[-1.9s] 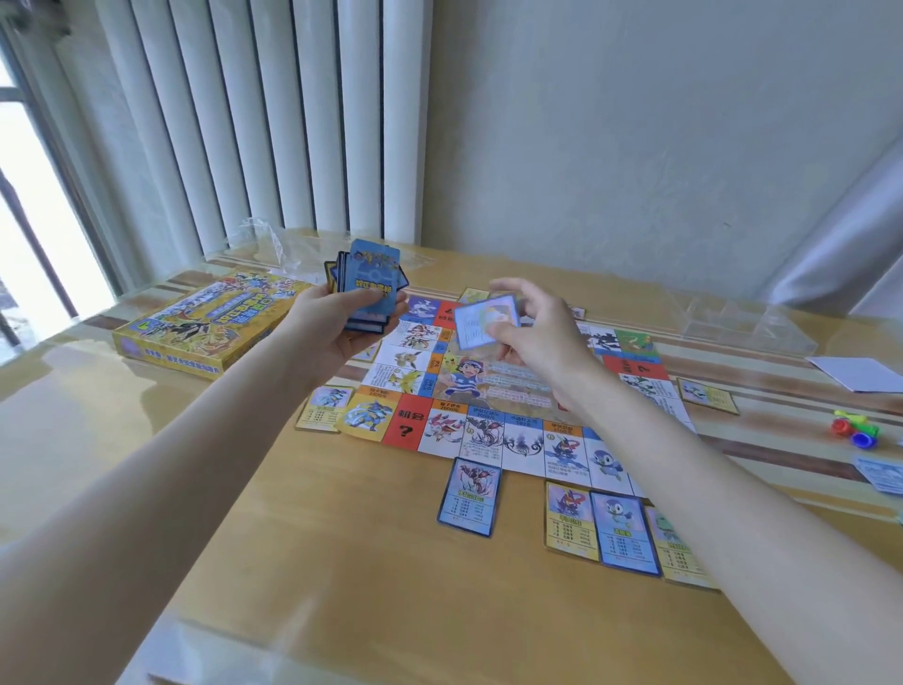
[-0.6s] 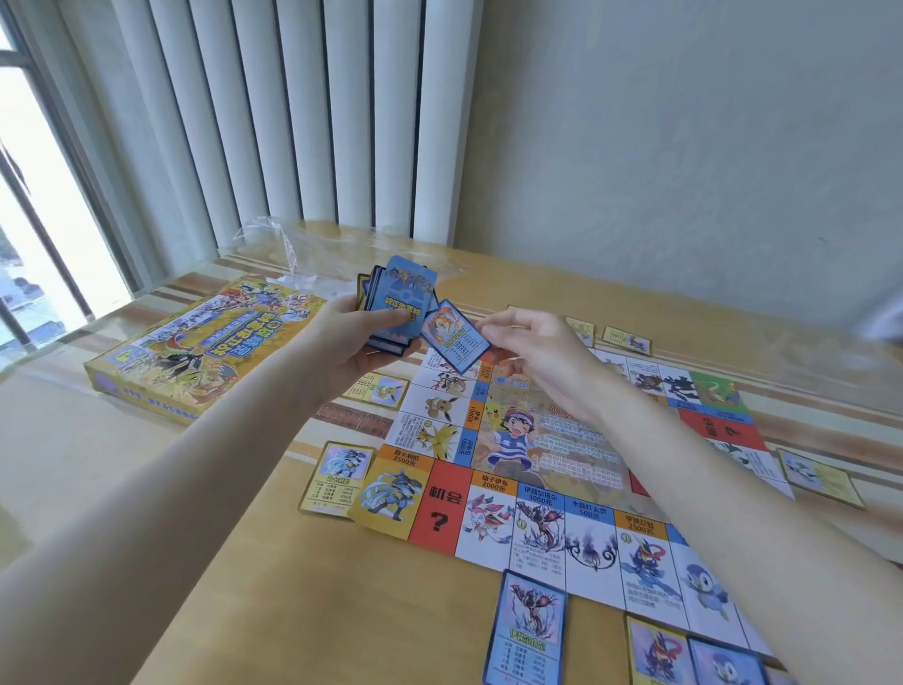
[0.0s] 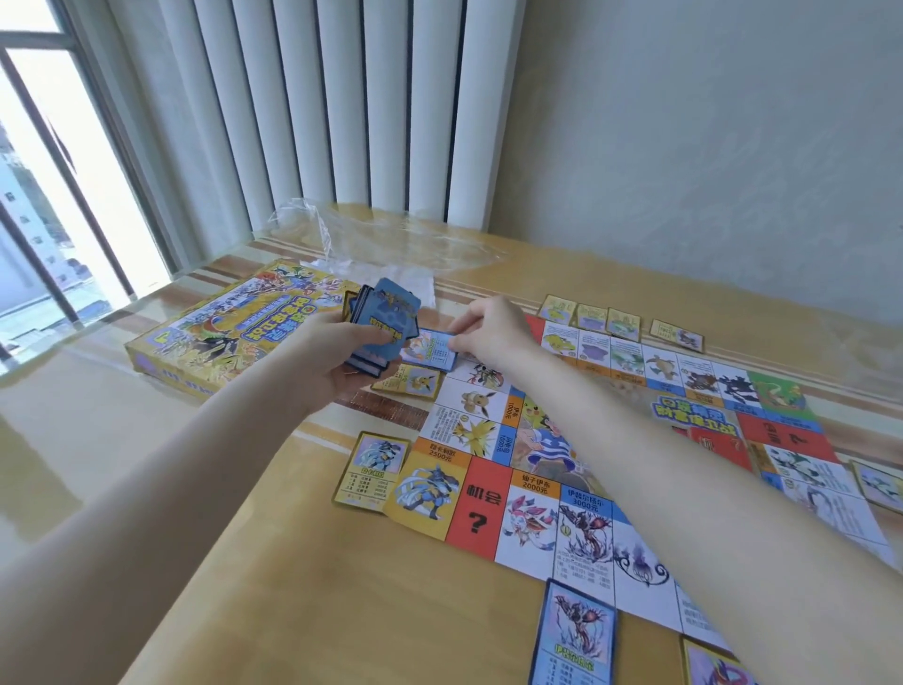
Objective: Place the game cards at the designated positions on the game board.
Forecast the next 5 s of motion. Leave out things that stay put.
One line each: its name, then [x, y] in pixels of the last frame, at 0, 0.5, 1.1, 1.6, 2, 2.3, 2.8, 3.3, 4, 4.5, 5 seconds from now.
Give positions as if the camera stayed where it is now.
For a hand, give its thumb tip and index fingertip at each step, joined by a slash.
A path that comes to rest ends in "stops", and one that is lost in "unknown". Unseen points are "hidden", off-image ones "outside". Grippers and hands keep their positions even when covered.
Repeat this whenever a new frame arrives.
stack of game cards: [381, 323] [387, 321] [409, 338] [436, 316] [569, 324] [654, 328] [683, 333] [680, 329] [680, 334] [721, 336] [662, 352]
blue card with orange creature: [430, 349] [457, 332] [494, 324] [506, 334] [654, 330] [770, 349] [776, 350] [772, 351] [766, 357] hidden hidden
left hand: [393, 341]/[387, 333] [399, 338]/[395, 329] [421, 354]/[410, 343] [447, 333]/[445, 324] [579, 341]/[580, 334] [663, 345]/[658, 338] [691, 350]/[687, 341] [690, 344]/[684, 333] [690, 350]/[685, 340] [740, 354]/[722, 345] [678, 346]/[674, 350]
right hand: [447, 342]/[446, 335] [476, 332]/[479, 321] [519, 327]/[518, 317] [533, 340]/[533, 331] [677, 340]/[686, 337] [787, 369]/[798, 367] [796, 371]/[793, 371] [784, 365]/[791, 365] [784, 368]/[782, 367] [767, 296]/[752, 327] [789, 308]/[769, 288]

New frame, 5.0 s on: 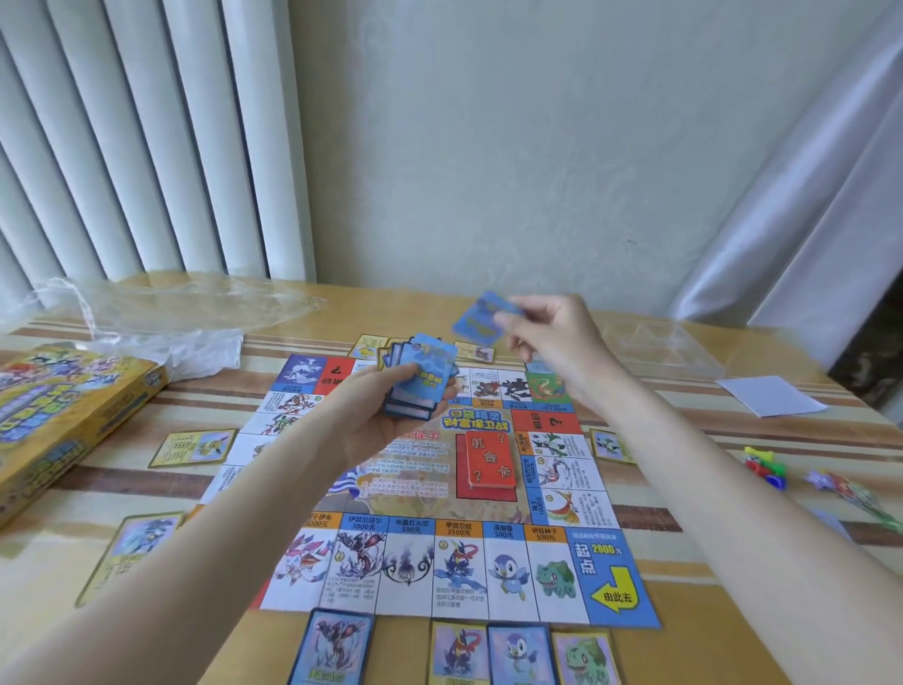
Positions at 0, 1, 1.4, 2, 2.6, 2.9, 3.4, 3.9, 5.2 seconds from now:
stack of game cards: [419, 374] [324, 366] [275, 371] [369, 346] [422, 341] [422, 341] [417, 341] [402, 344] [398, 347]
blue card with black creature: [488, 319] [457, 374] [497, 328] [535, 346] [514, 353] [508, 354] [503, 360] stops
left hand: [425, 368]/[434, 371] [331, 368]/[331, 359] [287, 372]/[287, 365] [379, 345]/[376, 340] [431, 339]/[427, 339] [431, 340]/[428, 339] [426, 340]/[422, 339] [411, 344]/[406, 340] [407, 345]/[402, 344]
right hand: [497, 323]/[487, 309] [465, 364]/[467, 334] [512, 320]/[539, 316] [543, 330]/[540, 319] [517, 343]/[514, 338] [511, 347]/[507, 340] [505, 332]/[501, 331] [459, 348]/[453, 330] [476, 346]/[475, 340]

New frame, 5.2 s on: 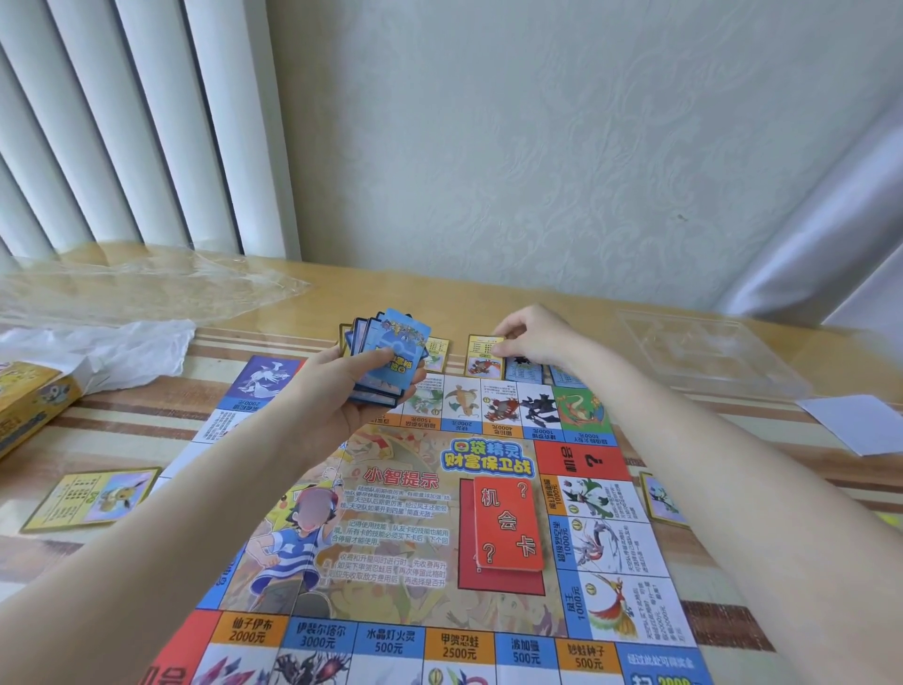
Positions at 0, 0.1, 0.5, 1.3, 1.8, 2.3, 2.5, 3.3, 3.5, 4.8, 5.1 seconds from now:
stack of game cards: [387, 354] [387, 356] [400, 358] [370, 373] [363, 403] [295, 430] [211, 424] [25, 445] [13, 478] [54, 484] [28, 449]
yellow character card: [485, 356] [485, 357] [487, 361] hidden hidden hidden hidden [472, 376] stops
blue card with orange chick: hidden hidden hidden [421, 370] [452, 412] [439, 521] [404, 490] [190, 496] [172, 506] [241, 442] [237, 436]
blue card with pink serpent: hidden hidden hidden hidden [380, 405] [306, 430] [225, 423] [39, 445] [34, 479] [68, 489] [45, 449]
left hand: [398, 354]/[392, 350] [397, 355]/[390, 350] [410, 359]/[420, 360] [376, 355]/[401, 364] [375, 395]/[385, 391] [298, 417]/[316, 418] [208, 413]/[228, 408] [19, 429]/[28, 432] [16, 461]/[18, 467] [48, 482]/[53, 477] [24, 442]/[48, 439]
right hand: [489, 348]/[488, 339] [491, 349]/[488, 338] [492, 355]/[496, 346] [420, 394]/[415, 376] [466, 436]/[446, 357] [439, 487]/[452, 464] [420, 463]/[429, 436] [218, 475]/[229, 457] [216, 482]/[218, 476] [302, 421]/[276, 426] [301, 418]/[274, 423]

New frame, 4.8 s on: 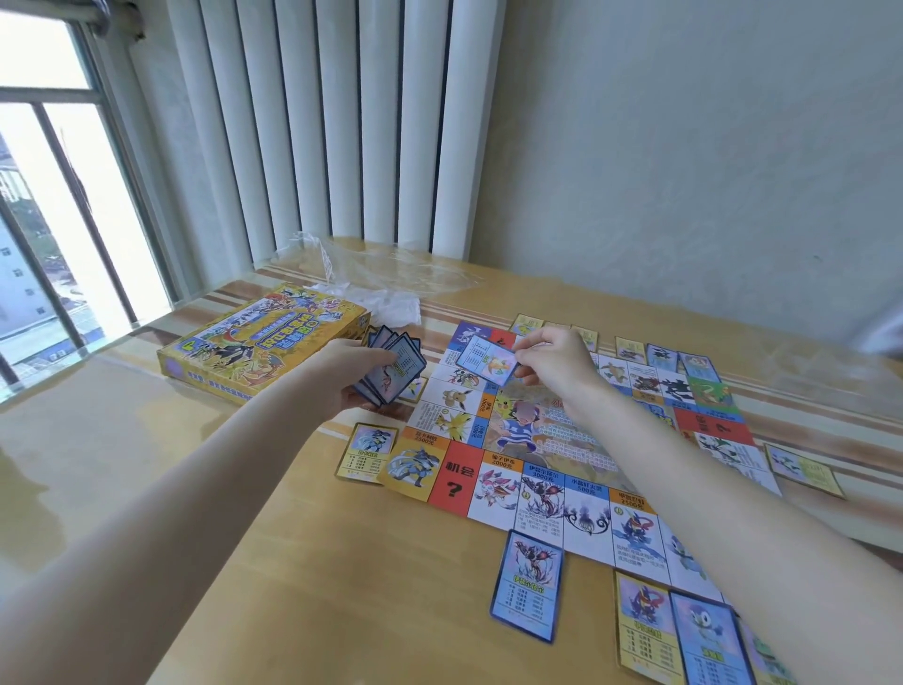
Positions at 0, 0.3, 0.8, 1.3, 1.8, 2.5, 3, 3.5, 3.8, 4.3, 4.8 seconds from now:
stack of game cards: [394, 363] [393, 339] [432, 350] [427, 307] [422, 324] [433, 323] [452, 318] [472, 321] [478, 320] [485, 308] [543, 317]
blue card with orange chick: [488, 360] [490, 355] [483, 366] [473, 319] [468, 330] [518, 345] [528, 344] [539, 339] [538, 340] [642, 272] [682, 312]
blue card with pink serpent: [399, 367] [400, 340] hidden hidden hidden [442, 327] [461, 322] [479, 327] [484, 325] [494, 310] [551, 320]
left hand: [397, 359]/[389, 361] [398, 333]/[396, 337] [448, 346]/[445, 351] [443, 304]/[437, 306] [439, 319]/[433, 321] [437, 316]/[429, 316] [455, 313]/[445, 313] [478, 314]/[473, 316] [488, 313]/[482, 316] [493, 296]/[481, 298] [550, 308]/[539, 310]
right hand: [524, 355]/[515, 352] [526, 352]/[517, 349] [512, 357]/[505, 353] [499, 326]/[502, 311] [497, 334]/[498, 321] [547, 350]/[545, 340] [553, 343]/[554, 333] [561, 336]/[562, 325] [561, 336]/[560, 324] [652, 295]/[663, 289] [686, 332]/[697, 317]

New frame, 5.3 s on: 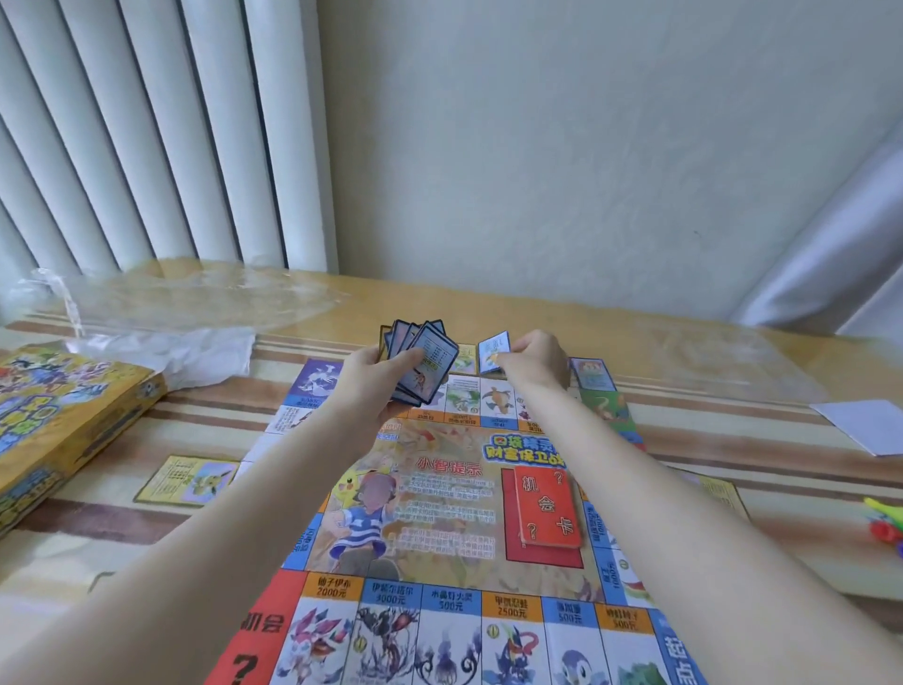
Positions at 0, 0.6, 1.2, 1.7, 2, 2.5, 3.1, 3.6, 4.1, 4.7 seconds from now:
stack of game cards: [420, 360] [409, 354] [441, 365] [442, 389] [459, 410] [509, 446] [631, 499] [615, 508] [586, 489] [556, 532]
blue card with pink serpent: [429, 362] [418, 356] [452, 369] [494, 405] [585, 378] [657, 439] [728, 541] [733, 546] stops
blue card with multicolored creature: hidden hidden hidden hidden [479, 411] [524, 450] [648, 504] [660, 515] [722, 516] [610, 503]
blue card with yellow bird: hidden hidden hidden hidden hidden hidden hidden hidden [592, 492] [567, 541]
left hand: [424, 350]/[419, 353] [415, 344]/[410, 345] [449, 362]/[446, 359] [467, 396]/[479, 379] [468, 419]/[463, 404] [513, 459]/[506, 446] [641, 516]/[628, 504] [643, 500]/[646, 506] [609, 488]/[578, 472] [591, 530]/[579, 529]
right hand: [502, 356]/[510, 354] [523, 363]/[520, 356] [478, 337]/[478, 352] [513, 387]/[497, 366] [580, 349]/[577, 344] [678, 436]/[663, 386] [729, 548]/[741, 510] [687, 511]/[675, 473] [752, 524]/[722, 469] [631, 496]/[618, 451]

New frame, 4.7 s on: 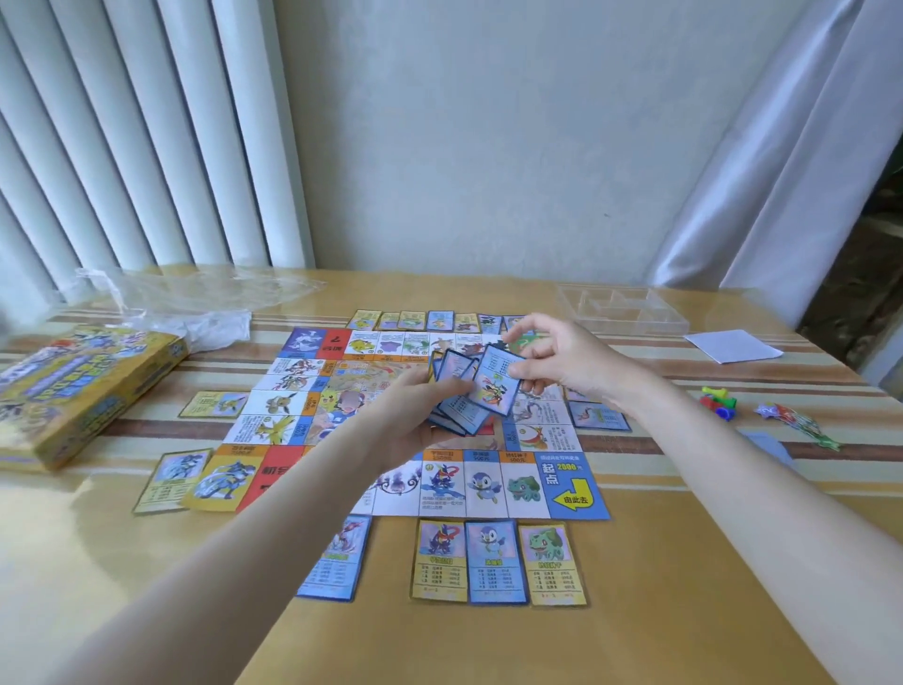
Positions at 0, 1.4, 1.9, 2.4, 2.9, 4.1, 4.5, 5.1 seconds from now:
stack of game cards: [457, 391] [466, 379] [461, 371] [292, 347] [88, 361] [157, 369] [178, 369] [174, 367]
blue card with multicolored creature: [497, 379] [542, 388] [514, 401] [333, 359] [149, 360] [250, 363] [246, 370] [240, 378]
blue card with yellow bird: [464, 395] [477, 386] [487, 389] [375, 355] [203, 414] [195, 434] stops
left hand: [478, 387]/[471, 388] [477, 385]/[465, 378] [486, 370]/[490, 371] [300, 339]/[303, 339] [96, 348]/[102, 349] [165, 360]/[172, 361] [188, 363]/[186, 364] [184, 357]/[186, 358]
right hand: [508, 371]/[501, 346] [548, 368]/[540, 369] [493, 372]/[506, 371] [392, 347]/[399, 343] [218, 409]/[226, 388] [273, 353]/[269, 352] [260, 358]/[260, 355] [253, 365]/[250, 365]

